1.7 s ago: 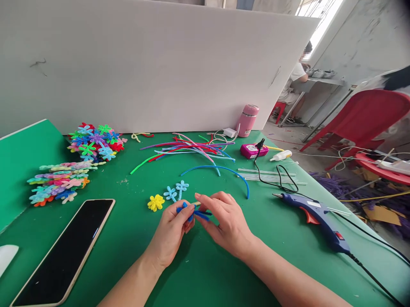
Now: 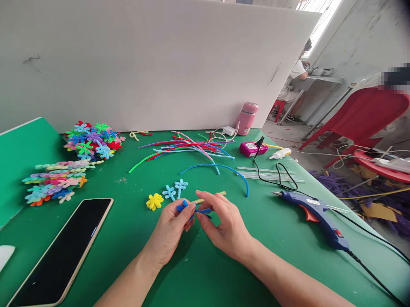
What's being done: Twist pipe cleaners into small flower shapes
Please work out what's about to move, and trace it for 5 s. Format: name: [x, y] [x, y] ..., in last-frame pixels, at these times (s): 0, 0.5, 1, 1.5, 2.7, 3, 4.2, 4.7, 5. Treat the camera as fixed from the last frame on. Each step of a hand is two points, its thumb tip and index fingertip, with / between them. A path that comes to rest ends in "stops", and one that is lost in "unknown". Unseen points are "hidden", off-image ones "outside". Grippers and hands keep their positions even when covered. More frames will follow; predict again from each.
dark blue pipe cleaner flower: [188, 209] [190, 207] [192, 197] [194, 204] [209, 240] [197, 212] [185, 190] [190, 197] [186, 202]
left hand: [196, 204]/[193, 214] [198, 205]/[192, 221] [193, 199]/[192, 212] [201, 209]/[198, 215] [215, 251]/[216, 260] [204, 220]/[207, 228] [186, 193]/[189, 195] [186, 192]/[191, 204] [194, 203]/[194, 209]
right hand: [201, 214]/[195, 195] [201, 208]/[198, 194] [202, 200]/[204, 185] [198, 203]/[195, 188] [214, 238]/[213, 209] [201, 207]/[204, 190] [198, 199]/[198, 179] [202, 202]/[195, 182] [201, 206]/[191, 184]

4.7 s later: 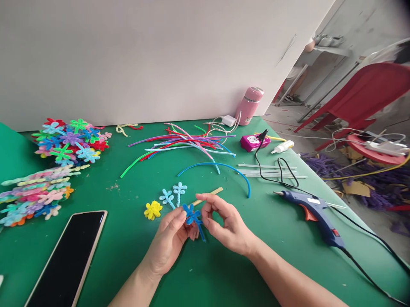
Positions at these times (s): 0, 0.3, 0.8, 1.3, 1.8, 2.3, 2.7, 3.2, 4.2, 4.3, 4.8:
dark blue pipe cleaner flower: [192, 215] [188, 220] [183, 214] [183, 215] [187, 222] [179, 213] [182, 215] [186, 218] [180, 216] [181, 217] [184, 219]
left hand: [187, 210]/[194, 222] [197, 220]/[196, 225] [191, 211]/[192, 214] [192, 213]/[190, 215] [192, 223]/[197, 228] [186, 211]/[185, 215] [192, 215]/[191, 217] [194, 217]/[194, 227] [191, 214]/[187, 217] [191, 214]/[188, 217] [195, 219]/[192, 229]
right hand: [205, 219]/[196, 197] [205, 224]/[193, 202] [200, 222]/[194, 205] [203, 220]/[196, 202] [199, 212]/[197, 193] [200, 224]/[198, 197] [201, 223]/[195, 204] [202, 214]/[199, 192] [200, 222]/[196, 202] [200, 222]/[194, 201] [203, 217]/[198, 192]

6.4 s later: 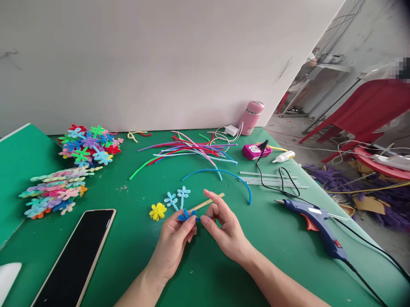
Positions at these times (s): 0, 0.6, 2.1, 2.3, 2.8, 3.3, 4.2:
left hand: [195, 217]/[195, 219] [198, 219]/[199, 226] [194, 217]/[195, 218] [197, 219]/[198, 224] [196, 219]/[197, 227] [191, 212]/[185, 222] [193, 216]/[191, 228]
right hand: [205, 218]/[204, 192] [207, 212]/[208, 186] [207, 217]/[205, 193] [208, 214]/[203, 193] [206, 218]/[201, 196] [207, 220]/[201, 202] [203, 219]/[207, 227]

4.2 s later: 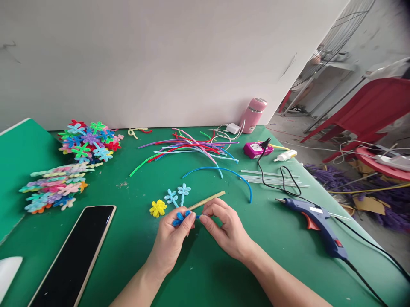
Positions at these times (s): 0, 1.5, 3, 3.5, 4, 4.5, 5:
right hand: [203, 217]/[207, 225] [205, 215]/[201, 204] [205, 212]/[210, 219] [204, 210]/[202, 210] [203, 220]/[199, 206] [204, 222]/[201, 204] [203, 211]/[202, 197]

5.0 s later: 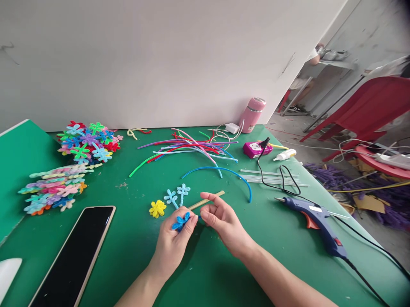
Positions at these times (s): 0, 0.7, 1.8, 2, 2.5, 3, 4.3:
dark blue pipe cleaner flower: [182, 222] [195, 240] [180, 223] [179, 215] [180, 215] [77, 243] [195, 211]
left hand: [197, 216]/[193, 231] [194, 231]/[207, 226] [194, 218]/[190, 232] [193, 216]/[193, 221] [191, 218]/[195, 224] [136, 232]/[140, 244] [200, 223]/[200, 229]
right hand: [202, 211]/[201, 197] [203, 216]/[196, 208] [199, 217]/[200, 201] [199, 216]/[201, 201] [195, 215]/[198, 203] [220, 211]/[216, 193] [386, 173]/[404, 171]

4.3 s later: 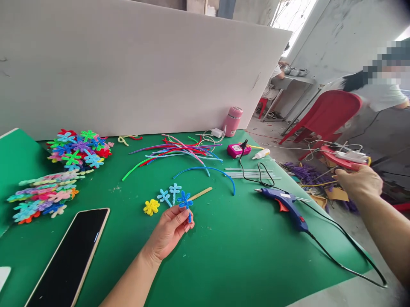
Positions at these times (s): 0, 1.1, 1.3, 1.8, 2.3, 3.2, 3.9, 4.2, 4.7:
dark blue pipe cleaner flower: [185, 201] [190, 193] [193, 193] [193, 191] [194, 191] [191, 196] stops
left hand: [189, 210]/[190, 215] [190, 210]/[191, 214] [186, 208]/[189, 211] [185, 207]/[187, 208] [183, 204]/[190, 209] [189, 210]/[190, 220] [186, 211]/[189, 220] [189, 214]/[190, 213] [185, 212]/[186, 225]
right hand: [328, 162]/[340, 160] [189, 195]/[192, 181] [190, 196]/[192, 180] [191, 194]/[192, 181] [190, 193]/[191, 184] [188, 199]/[191, 185] [191, 194]/[193, 180] [192, 192]/[196, 180] [201, 186]/[208, 169]

